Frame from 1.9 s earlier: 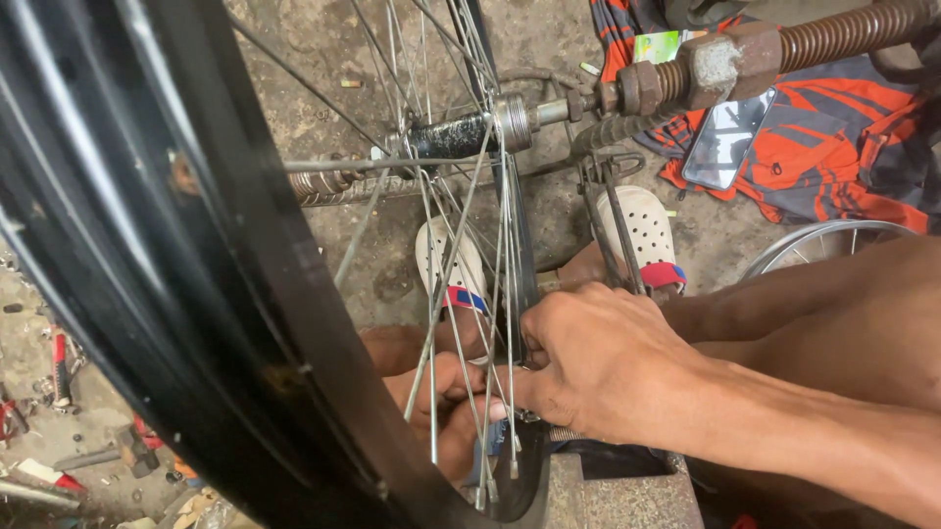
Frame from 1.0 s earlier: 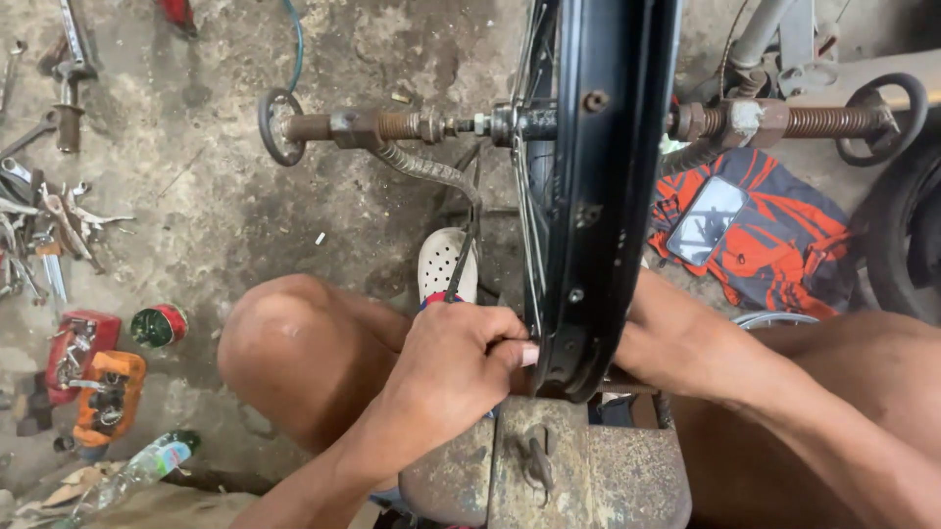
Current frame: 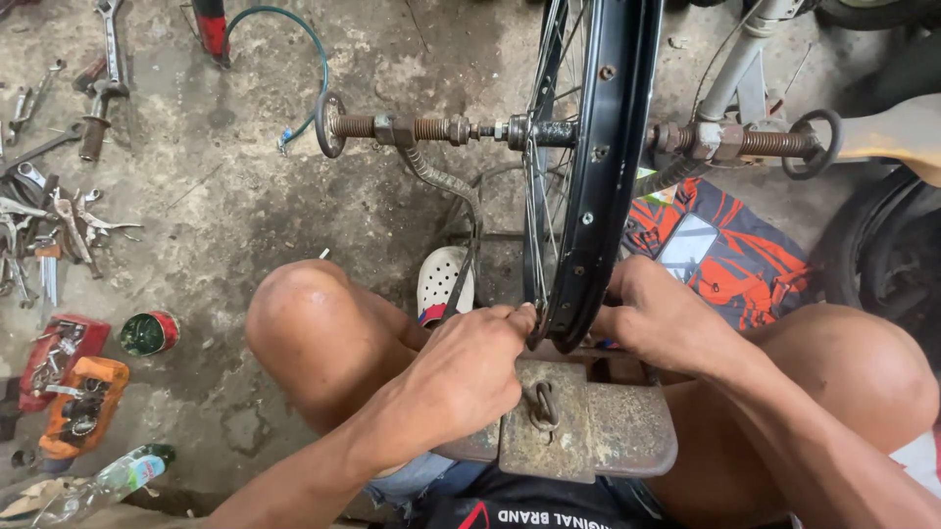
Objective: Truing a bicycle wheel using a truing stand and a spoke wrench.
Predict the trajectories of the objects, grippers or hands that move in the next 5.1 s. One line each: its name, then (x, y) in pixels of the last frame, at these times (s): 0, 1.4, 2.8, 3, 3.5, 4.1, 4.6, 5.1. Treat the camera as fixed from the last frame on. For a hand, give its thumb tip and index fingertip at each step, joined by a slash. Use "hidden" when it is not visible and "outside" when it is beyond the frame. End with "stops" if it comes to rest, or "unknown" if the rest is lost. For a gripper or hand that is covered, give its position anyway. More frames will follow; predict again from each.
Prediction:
black-rimmed spoked bicycle wheel: (556, 134) (553, 130) (538, 135) (541, 139) (515, 153) (525, 152) (533, 145) (515, 157)
left hand: (503, 348)/(522, 324) (509, 354)/(535, 343) (509, 330)/(521, 315) (520, 334)/(531, 321) (508, 352)/(507, 333) (523, 342)/(519, 326) (527, 343)/(539, 329) (498, 381)/(503, 390)
right hand: (585, 323)/(574, 326) (553, 323)/(576, 340) (572, 328)/(553, 320) (573, 326)/(558, 314) (568, 331)/(544, 309) (568, 329)/(551, 313) (558, 317)/(551, 310) (565, 313)/(560, 303)

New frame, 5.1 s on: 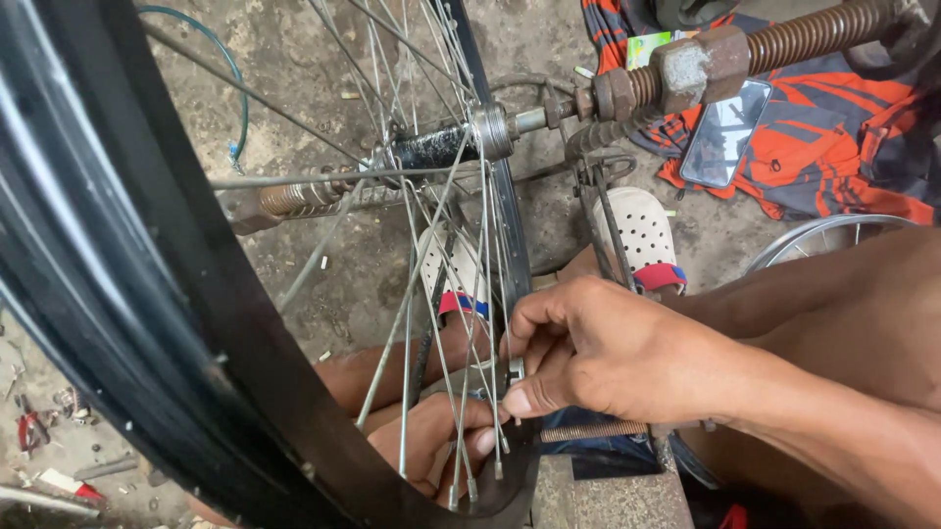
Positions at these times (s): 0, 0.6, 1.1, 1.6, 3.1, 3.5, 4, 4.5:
round silver spoke wrench: (516, 373) (549, 289) (540, 286) (536, 292) stops
left hand: (489, 433)/(499, 436) (438, 526)/(441, 490) unknown
right hand: (509, 404)/(510, 373) (540, 318)/(549, 278) (525, 315)/(542, 275) stops

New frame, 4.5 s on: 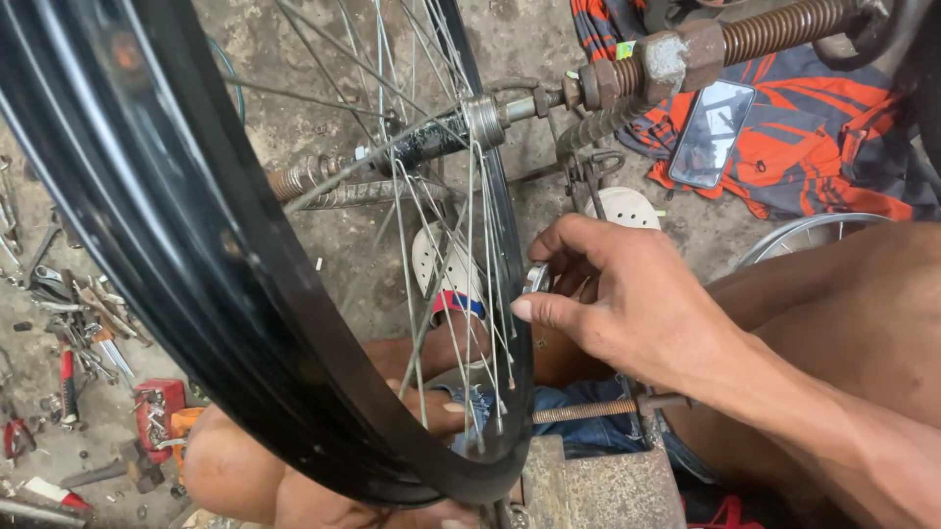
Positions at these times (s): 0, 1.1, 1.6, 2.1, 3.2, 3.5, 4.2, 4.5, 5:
black-rimmed spoked bicycle wheel: (428, 141) (432, 136) (423, 136) (419, 133) (428, 127) (427, 128) (428, 190) (436, 159) (457, 235)
round silver spoke wrench: (535, 279) (538, 274) (537, 273) (535, 270) (538, 266) (534, 259) (555, 270) (579, 246) (657, 241)
left hand: (473, 481)/(438, 402) (370, 415)/(379, 358) (477, 502)/(467, 356) (369, 427)/(354, 368) (310, 464)/(311, 392) (186, 294)/(304, 332) outside (278, 482)/(284, 430) (349, 107)/(322, 35)
right hand: (524, 306)/(539, 261) (526, 301)/(542, 254) (525, 300)/(540, 255) (523, 298)/(538, 249) (527, 295)/(546, 253) (518, 283)/(546, 241) (537, 291)/(566, 250) (563, 265)/(582, 221) (647, 280)/(671, 189)

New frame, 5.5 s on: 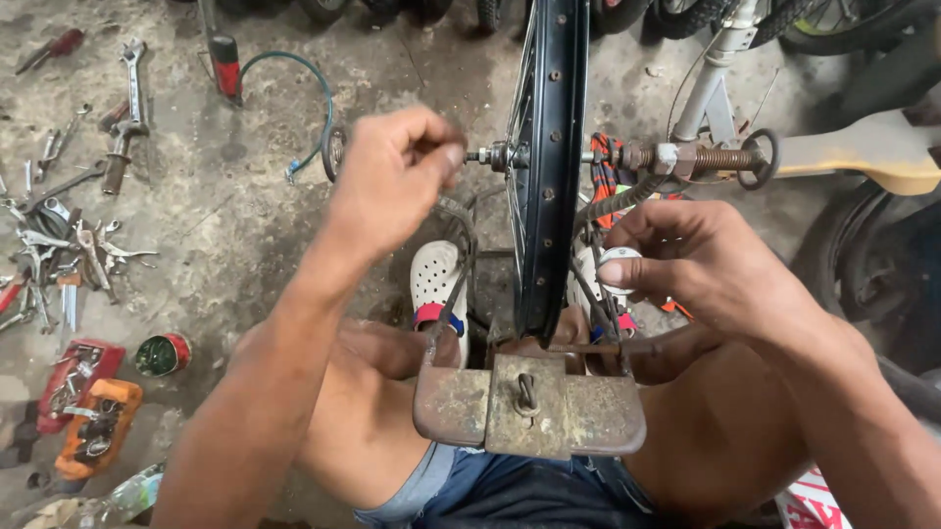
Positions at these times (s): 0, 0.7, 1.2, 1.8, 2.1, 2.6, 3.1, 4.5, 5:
black-rimmed spoked bicycle wheel: (541, 156) (498, 154) (513, 151) (510, 154) (510, 157) (508, 154) (504, 154) (507, 156) (519, 141)
round silver spoke wrench: (619, 270) (537, 283) (525, 285) (453, 313) (475, 335) (498, 329) (514, 318) (519, 321) (521, 340)
left hand: (457, 153)/(465, 152) (491, 321)/(495, 317) (510, 298)/(514, 287) (442, 314)/(447, 307) (469, 337)/(471, 329) (485, 327)/(481, 320) (495, 319)/(520, 295) (514, 317)/(520, 319) (516, 332)/(505, 330)
right hand: (609, 274)/(610, 257) (544, 286)/(539, 279) (541, 268)/(541, 260) (533, 284)/(543, 292) (535, 286)/(541, 293) (538, 282)/(554, 277) (548, 272)/(555, 270) (537, 295)/(540, 292) (533, 256)/(541, 216)

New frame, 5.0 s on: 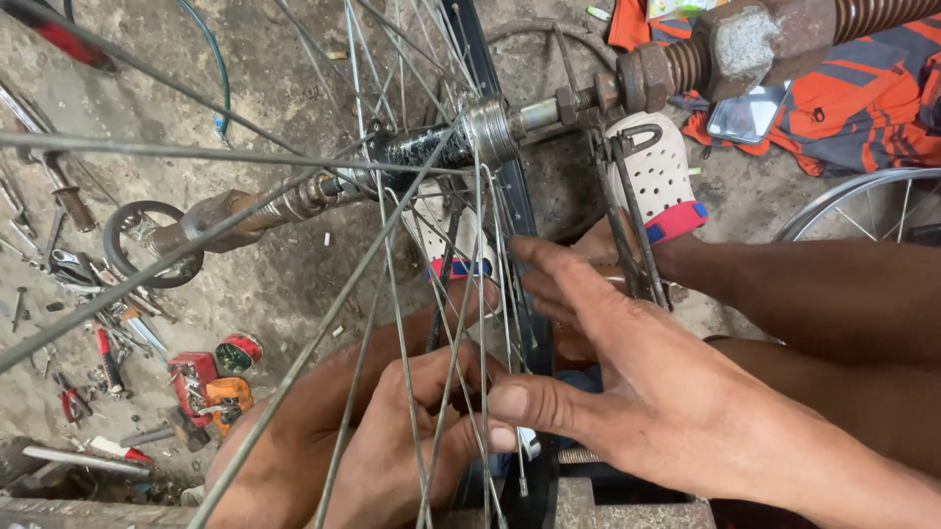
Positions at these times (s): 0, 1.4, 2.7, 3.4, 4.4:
round silver spoke wrench: (525, 436) (523, 428) (516, 423) (515, 421) (528, 417)
left hand: (515, 434)/(502, 415) (481, 459)/(492, 422) (491, 424)/(521, 373) (506, 433)/(517, 398) (531, 421)/(513, 399)
right hand: (497, 409)/(508, 248) (547, 397)/(557, 387) (545, 398)/(572, 364) (557, 342)/(581, 308) (522, 372)/(536, 324)

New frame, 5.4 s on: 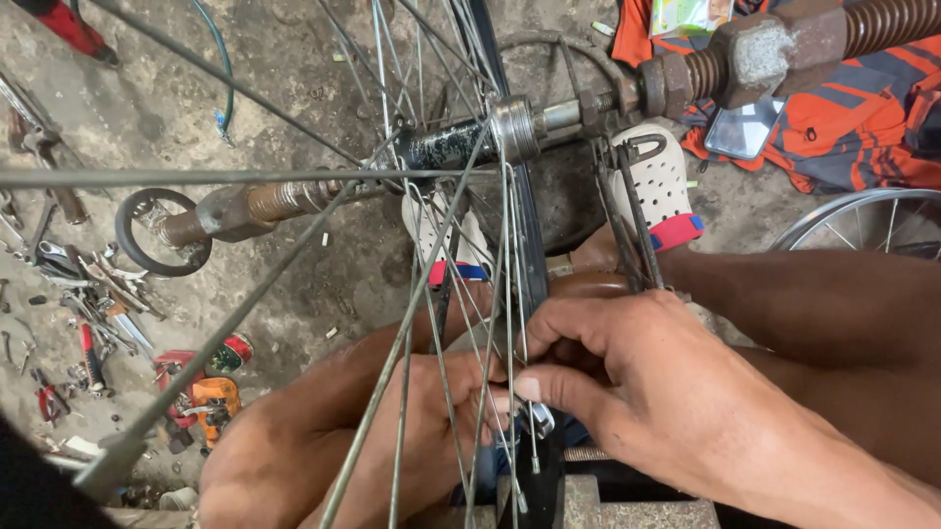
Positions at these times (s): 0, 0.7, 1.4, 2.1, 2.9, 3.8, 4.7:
round silver spoke wrench: (537, 416) (527, 400) (523, 403) (531, 411) (526, 391) (524, 398) (471, 362)
left hand: (432, 387)/(448, 329) (512, 394)/(515, 398) (508, 391)/(506, 406) (504, 387)/(514, 394) (512, 363)/(518, 391) (518, 423)/(506, 418) (459, 416)/(464, 377)
right hand: (544, 407)/(535, 379) (545, 432)/(534, 404) (546, 429)/(556, 422) (544, 401)/(541, 376) (559, 392)/(560, 383) (572, 392)/(575, 388) (550, 387)/(548, 367)

